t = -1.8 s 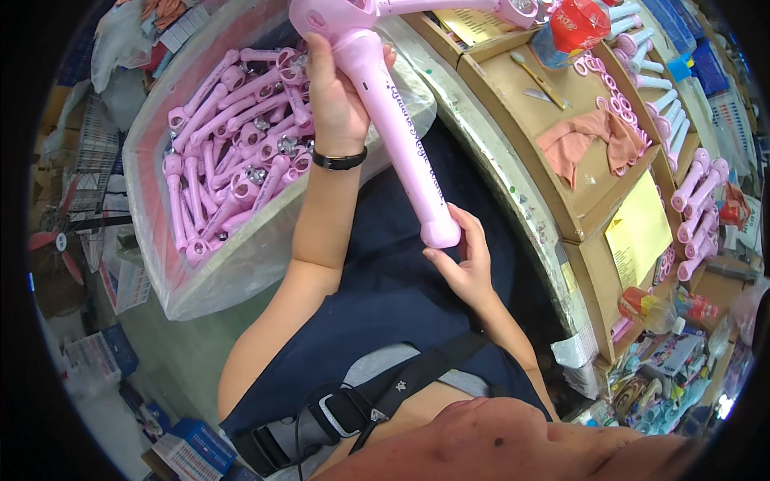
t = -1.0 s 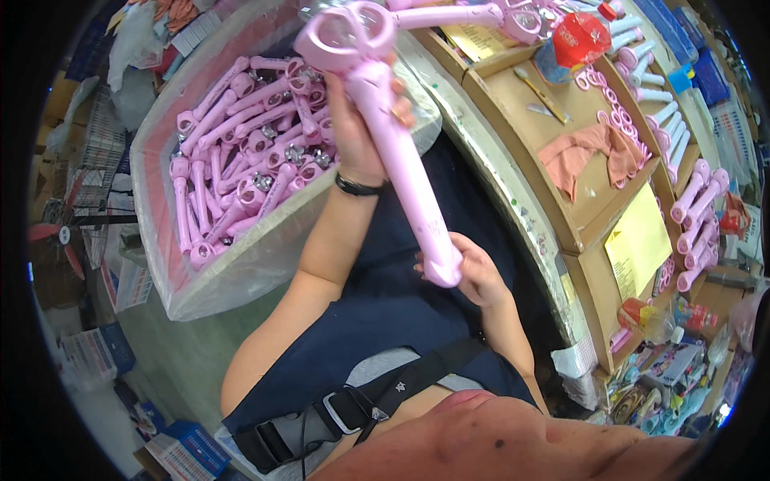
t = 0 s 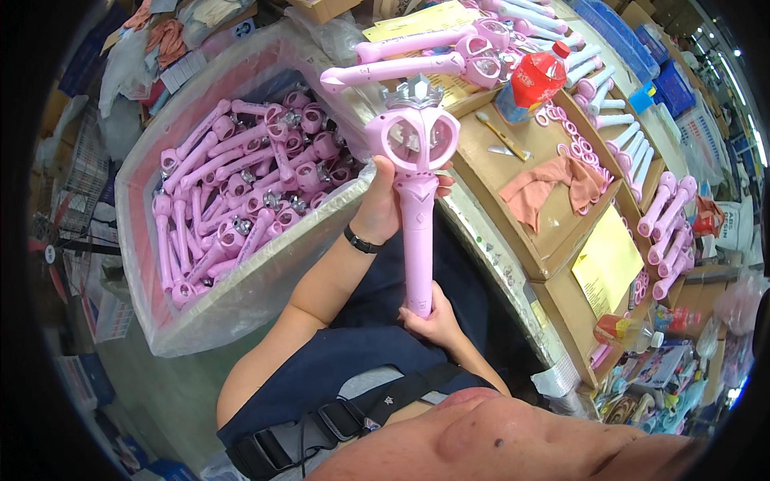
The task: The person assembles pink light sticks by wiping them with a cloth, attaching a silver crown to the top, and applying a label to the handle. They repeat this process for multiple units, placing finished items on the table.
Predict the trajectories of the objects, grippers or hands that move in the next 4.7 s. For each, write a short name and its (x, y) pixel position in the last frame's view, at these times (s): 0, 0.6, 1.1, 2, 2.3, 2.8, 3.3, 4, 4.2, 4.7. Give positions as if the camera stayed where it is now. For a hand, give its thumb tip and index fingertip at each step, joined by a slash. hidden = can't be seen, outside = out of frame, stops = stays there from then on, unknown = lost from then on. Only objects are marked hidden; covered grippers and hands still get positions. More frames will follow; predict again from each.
pink light stick with silver crown: (416, 198) (431, 213) (431, 205) (389, 226) (382, 231) (387, 230) stops
left hand: (376, 157)/(434, 150) (408, 161)/(396, 129) (410, 159)/(386, 128) (328, 200)/(406, 164) (322, 206)/(393, 166) (337, 204)/(399, 171) (343, 204)/(402, 174) stops
right hand: (401, 312)/(409, 287) (451, 329)/(422, 309) (436, 298)/(457, 268) (584, 264)/(586, 259) (586, 283)/(593, 279) (592, 275)/(598, 269) (581, 283)/(597, 270) (578, 287)/(594, 278) (582, 286)/(605, 270) (579, 289)/(594, 277)

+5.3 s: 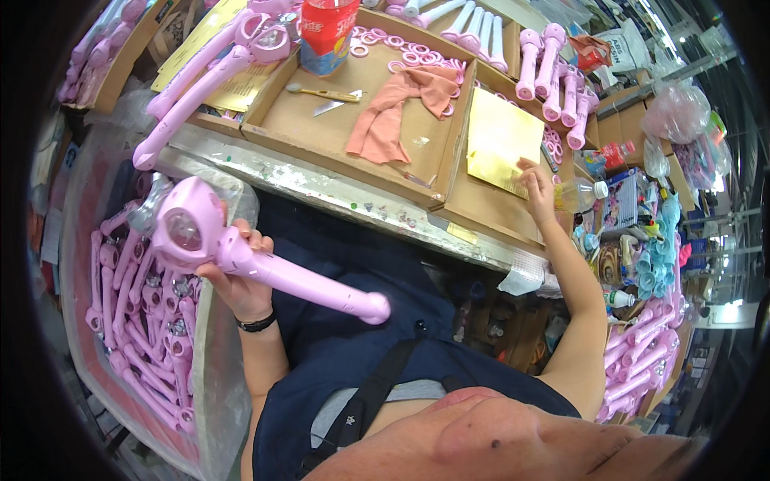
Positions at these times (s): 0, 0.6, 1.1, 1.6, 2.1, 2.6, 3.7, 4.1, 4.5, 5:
pink light stick with silver crown: (255, 263) (257, 246) (256, 250) (255, 251) (261, 247) (261, 244) (239, 217) (268, 142) (293, 137) (547, 46)
clear label with black print: hidden (364, 235) (342, 223) (363, 225) (338, 216) (335, 213) (325, 253) (307, 222) (329, 220) hidden
left hand: (192, 282)/(222, 200) (208, 287)/(223, 218) (209, 296)/(220, 223) (219, 297)/(216, 225) (211, 287)/(223, 219) (212, 286)/(225, 219) (170, 256)/(207, 163) (263, 180)/(304, 162) (295, 199)/(328, 189) (378, 277)/(383, 248)
right hand: (522, 174)/(519, 172) (384, 221)/(387, 211) (365, 221)/(369, 217) (380, 218)/(387, 213) (357, 210)/(363, 207) (354, 208)/(360, 206) (367, 272)/(352, 235) (318, 291)/(309, 257) (334, 273)/(336, 237) (507, 112)/(508, 106)

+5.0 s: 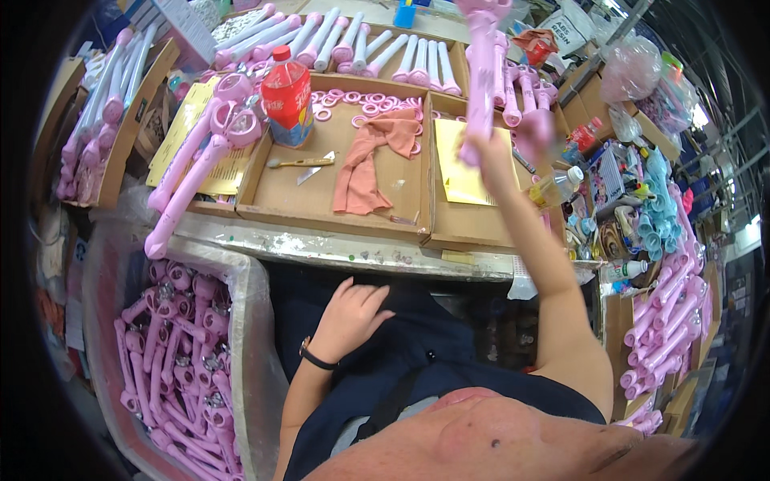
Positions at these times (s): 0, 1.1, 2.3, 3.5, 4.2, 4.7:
pink light stick with silver crown: (482, 60) (523, 70) (521, 81) (521, 81) hidden hidden
yellow label backing sheet: (472, 166) (472, 166) (472, 166) (497, 159) (507, 160) hidden
bottle of amber drink with white cap: (555, 189) (555, 189) (468, 178) (460, 171) (475, 155) (475, 142)
left hand: (389, 315)/(386, 288) (345, 345)/(337, 333) (388, 337)/(384, 322) (383, 339)/(380, 324) (387, 333)/(377, 325) (349, 362)/(346, 345)
right hand: (465, 134)/(467, 127) (513, 92)/(529, 84) (450, 183)/(487, 160) (452, 201)/(454, 164) (465, 186)/(463, 154) (462, 168)/(469, 146)

